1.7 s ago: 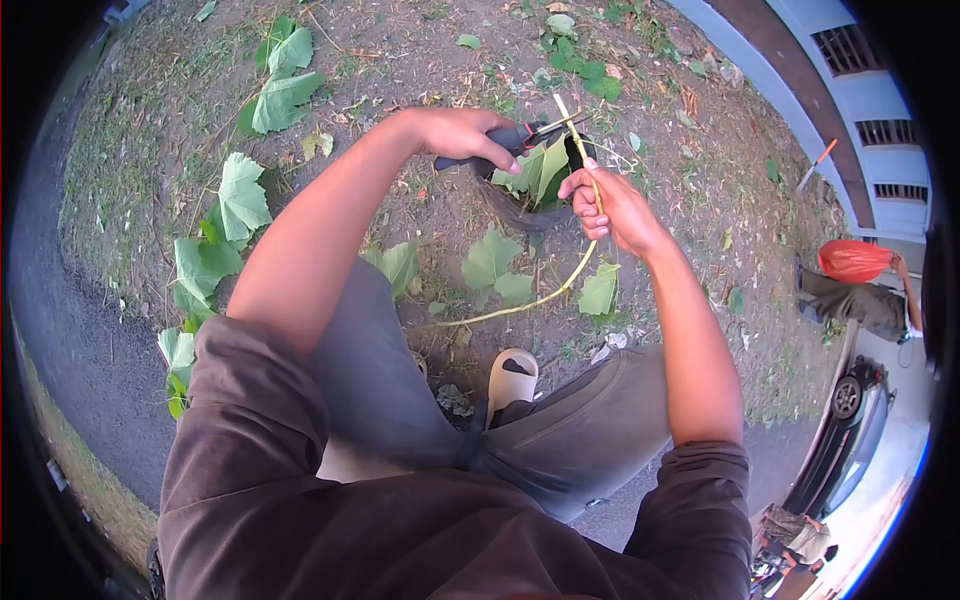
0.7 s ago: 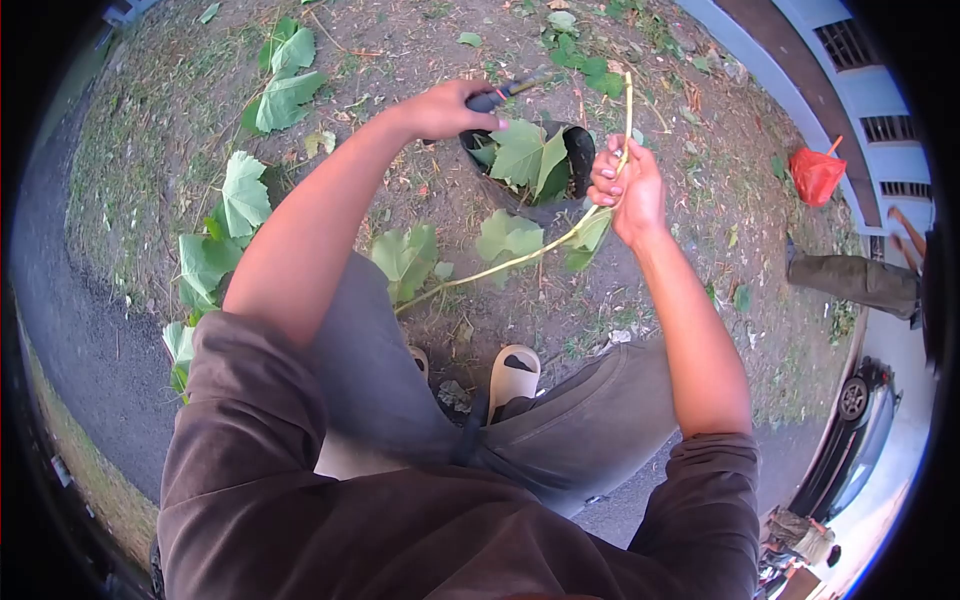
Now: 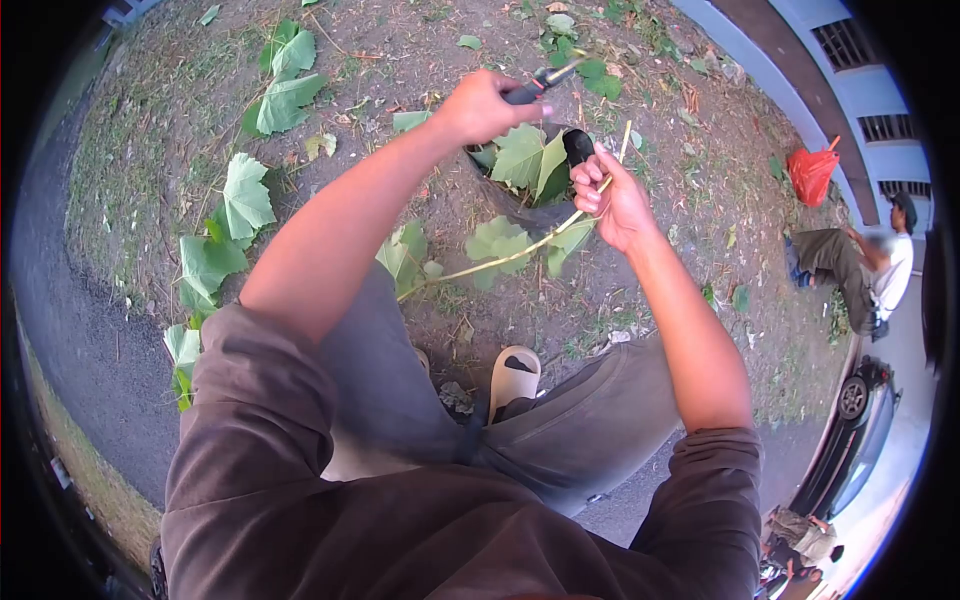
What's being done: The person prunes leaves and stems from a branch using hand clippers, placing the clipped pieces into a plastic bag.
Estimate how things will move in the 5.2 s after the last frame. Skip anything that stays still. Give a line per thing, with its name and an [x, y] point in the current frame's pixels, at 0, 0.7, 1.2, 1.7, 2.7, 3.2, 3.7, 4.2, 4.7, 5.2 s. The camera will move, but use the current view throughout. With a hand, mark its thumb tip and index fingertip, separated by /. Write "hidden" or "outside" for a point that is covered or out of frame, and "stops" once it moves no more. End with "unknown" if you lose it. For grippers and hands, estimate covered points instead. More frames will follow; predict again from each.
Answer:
black-handled pruning clippers: [533, 90] [504, 134] [538, 147] [542, 96] [517, 133] [525, 147] [534, 141] [531, 119] [539, 150] [544, 119]
long leafy vine branch: [528, 249] [526, 260] [540, 286] [497, 252] [534, 271] [540, 279] [541, 285] [524, 257] [536, 278] [506, 253]
left hand: [551, 117]/[519, 122] [524, 140]/[512, 157] [549, 179]/[526, 175] [559, 130]/[529, 128] [521, 125]/[517, 145] [540, 159]/[532, 170] [533, 170]/[521, 146] [539, 144]/[511, 133] [543, 183]/[535, 163] [549, 144]/[532, 139]
right hand: [604, 142]/[595, 171] [606, 141]/[597, 159] [578, 160]/[582, 180] [587, 150]/[564, 165] [609, 144]/[587, 159] [583, 154]/[566, 185] [564, 168]/[563, 189] [600, 150]/[585, 163] [579, 167]/[557, 184] [581, 151]/[565, 164]

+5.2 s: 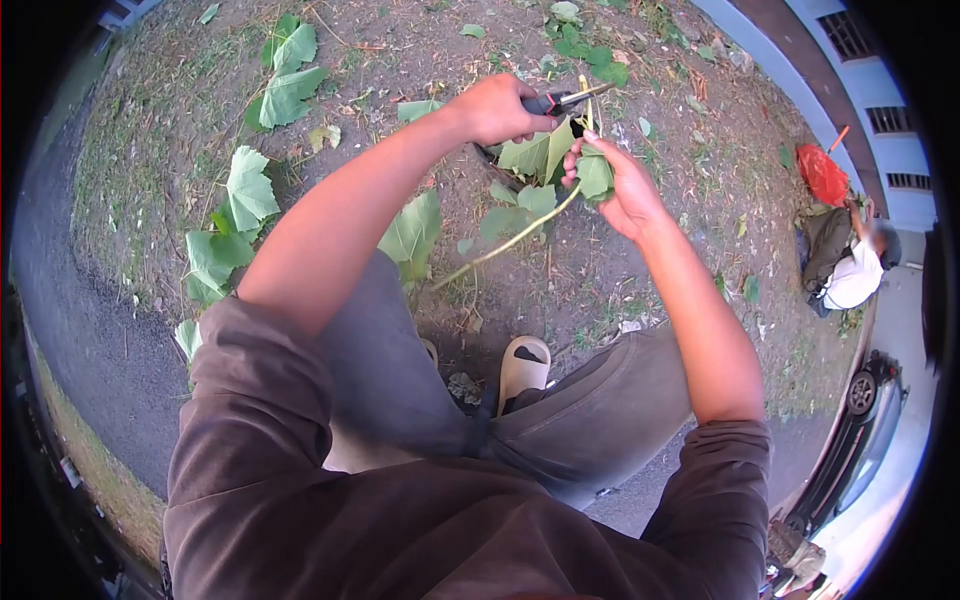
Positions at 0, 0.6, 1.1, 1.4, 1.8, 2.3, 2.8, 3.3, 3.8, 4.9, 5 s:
black-handled pruning clippers: [549, 103] [533, 92] [517, 85] [510, 74] [508, 73] [516, 88] [516, 86] [516, 88] [529, 109] [538, 133] [535, 128]
long leafy vine branch: [513, 240] [513, 250] [500, 240] [491, 227] [489, 218] [494, 235] [477, 204] [482, 204] [483, 214] [501, 254] [505, 255]
left hand: [555, 129]/[538, 124] [543, 114]/[513, 102] [538, 110]/[513, 104] [531, 98]/[507, 94] [533, 94]/[504, 93] [535, 111]/[511, 98] [536, 111]/[512, 100] [536, 113]/[513, 99] [532, 132]/[515, 105] [543, 144]/[549, 162] [547, 151]/[546, 153]
right hand: [588, 135]/[572, 149] [597, 129]/[589, 149] [607, 125]/[579, 140] [611, 122]/[563, 131] [619, 119]/[566, 123] [604, 124]/[567, 124] [574, 143]/[553, 134] [589, 123]/[572, 136] [580, 132]/[555, 124] [601, 120]/[585, 151] [597, 123]/[576, 149]

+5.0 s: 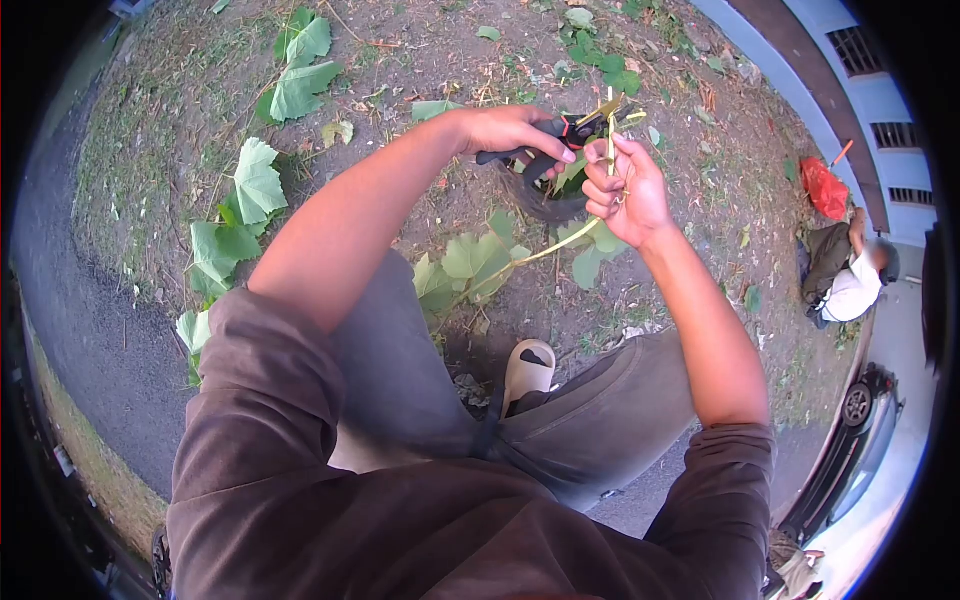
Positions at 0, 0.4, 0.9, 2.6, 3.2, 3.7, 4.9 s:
black-handled pruning clippers: [558, 135] [571, 132] [568, 108] hidden [405, 81] [487, 97] [441, 78]
long leafy vine branch: [525, 259] [530, 259] [507, 223] [371, 243] [450, 207] [530, 246] [503, 243]
left hand: [570, 159]/[567, 160] [572, 159]/[558, 149] [578, 132]/[556, 124] [346, 61]/[334, 75] [425, 99]/[403, 92] [491, 121]/[486, 111] [462, 94]/[434, 89]
right hand: [619, 134]/[599, 158] [616, 140]/[595, 159] [612, 141]/[581, 154] [500, 75]/[475, 81] [546, 67]/[509, 82] [551, 102]/[525, 129] [505, 136]/[487, 146]

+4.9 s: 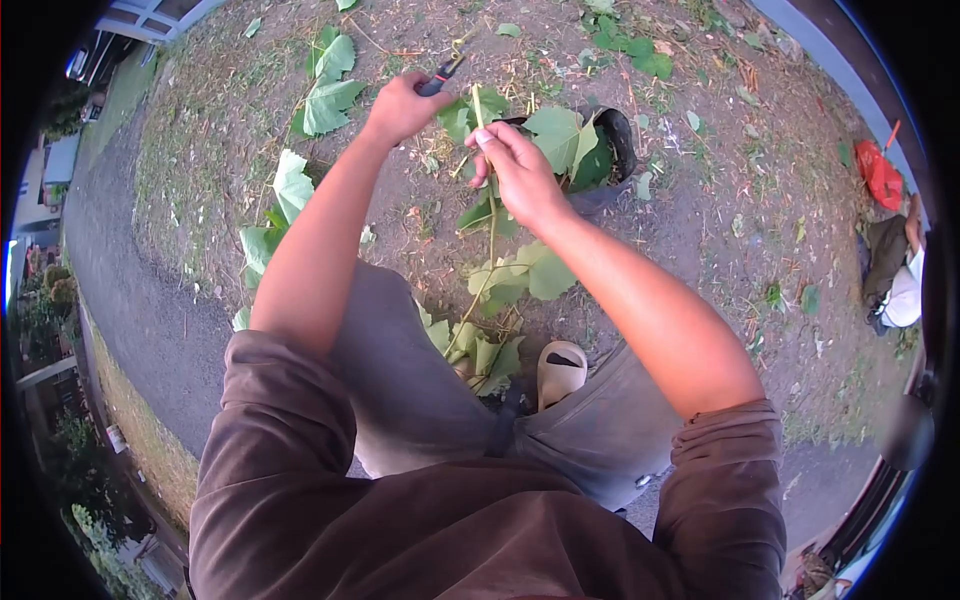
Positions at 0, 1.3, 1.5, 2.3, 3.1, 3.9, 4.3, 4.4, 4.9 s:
black-handled pruning clippers: [434, 84] [453, 117] [457, 118] [452, 90] [460, 112] [445, 102] [447, 99] [448, 101] [469, 103]
long leafy vine branch: [494, 240] [525, 265] [526, 268] [494, 251] [513, 258] stops
left hand: [454, 97]/[432, 96] [467, 145]/[454, 137] [469, 148]/[455, 135] [470, 108]/[444, 104] [473, 133]/[457, 125] [460, 131]/[443, 109] [464, 121]/[456, 111] [461, 126]/[452, 116] [482, 114]/[471, 121]
right hand: [484, 134]/[470, 145] [491, 128]/[482, 149] [494, 126]/[485, 147] [498, 133]/[487, 144] [503, 122]/[493, 139] [503, 127]/[501, 138] [502, 124]/[500, 134] [501, 125]/[499, 136] [509, 115]/[506, 126]

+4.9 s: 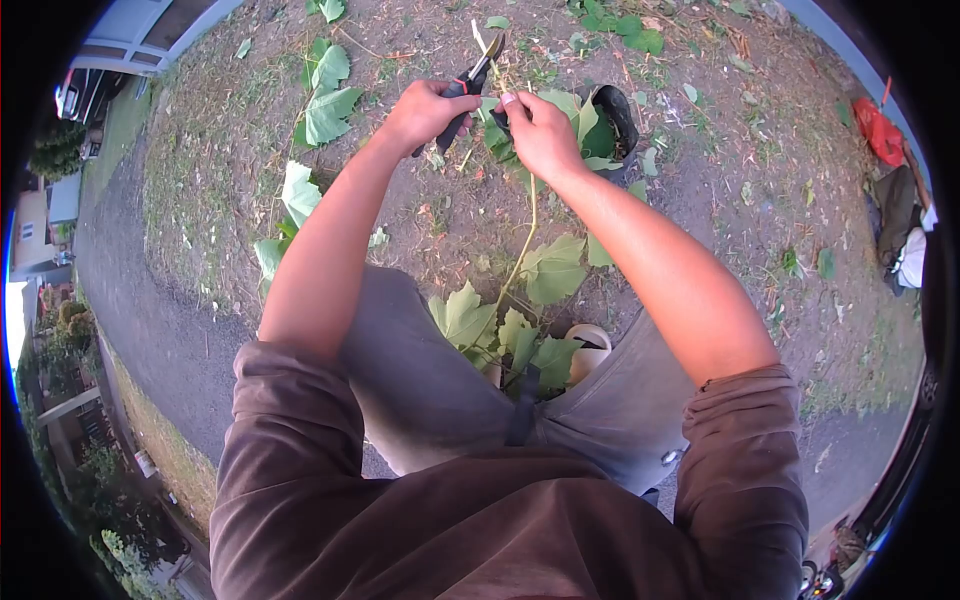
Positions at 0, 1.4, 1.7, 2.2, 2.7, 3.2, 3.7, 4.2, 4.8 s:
black-handled pruning clippers: [465, 93] [452, 125] [465, 108] [443, 90] [421, 133] [435, 121] [445, 132] [480, 111] [433, 84]
long leafy vine branch: [528, 240] [528, 239] [515, 242] [495, 237] [500, 237] [503, 244] [499, 244] [500, 239] [495, 217]
left hand: [479, 102]/[469, 111] [458, 148]/[465, 137] [474, 131]/[464, 125] [454, 105]/[436, 105] [438, 139]/[423, 145] [453, 138]/[445, 141] [467, 148]/[455, 142] [476, 136]/[457, 128] [449, 86]/[427, 98]
right hand: [505, 100]/[504, 111] [498, 115]/[505, 131] [495, 121]/[508, 133] [490, 148]/[487, 167] [492, 151]/[490, 172] [496, 154]/[494, 178] [495, 154]/[493, 176] [499, 143]/[497, 167] [496, 122]/[488, 135]

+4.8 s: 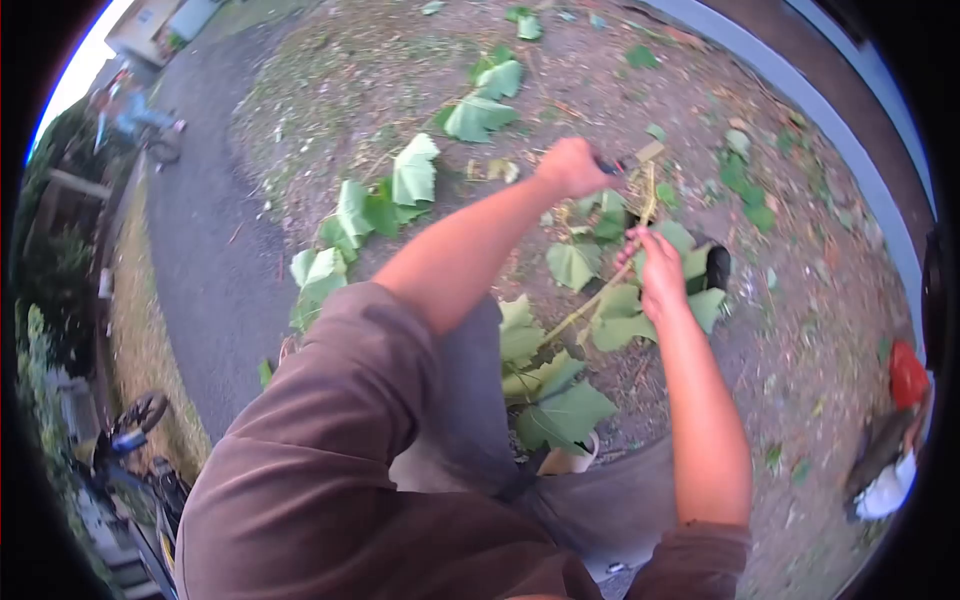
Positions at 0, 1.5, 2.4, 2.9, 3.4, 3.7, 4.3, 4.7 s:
black-handled pruning clippers: [607, 165] [555, 124] [604, 192] [595, 148] [549, 158] [536, 106] [647, 193] [664, 178]
long leafy vine branch: [593, 303] [579, 303] [583, 301] [576, 297] [552, 297] [535, 277] [569, 255] [552, 239]
left hand: [621, 177]/[593, 172] [573, 139]/[555, 135] [613, 217]/[597, 207] [603, 163]/[585, 160] [556, 154]/[554, 173] [561, 115]/[536, 126] [631, 116]/[609, 158] [580, 213]/[567, 198]
right hand: [639, 230]/[626, 236] [627, 234]/[612, 237] [631, 222]/[618, 229] [618, 218]/[607, 224] [589, 196]/[584, 202] [555, 159]/[559, 160] [642, 199]/[603, 167] [689, 176]/[639, 154]

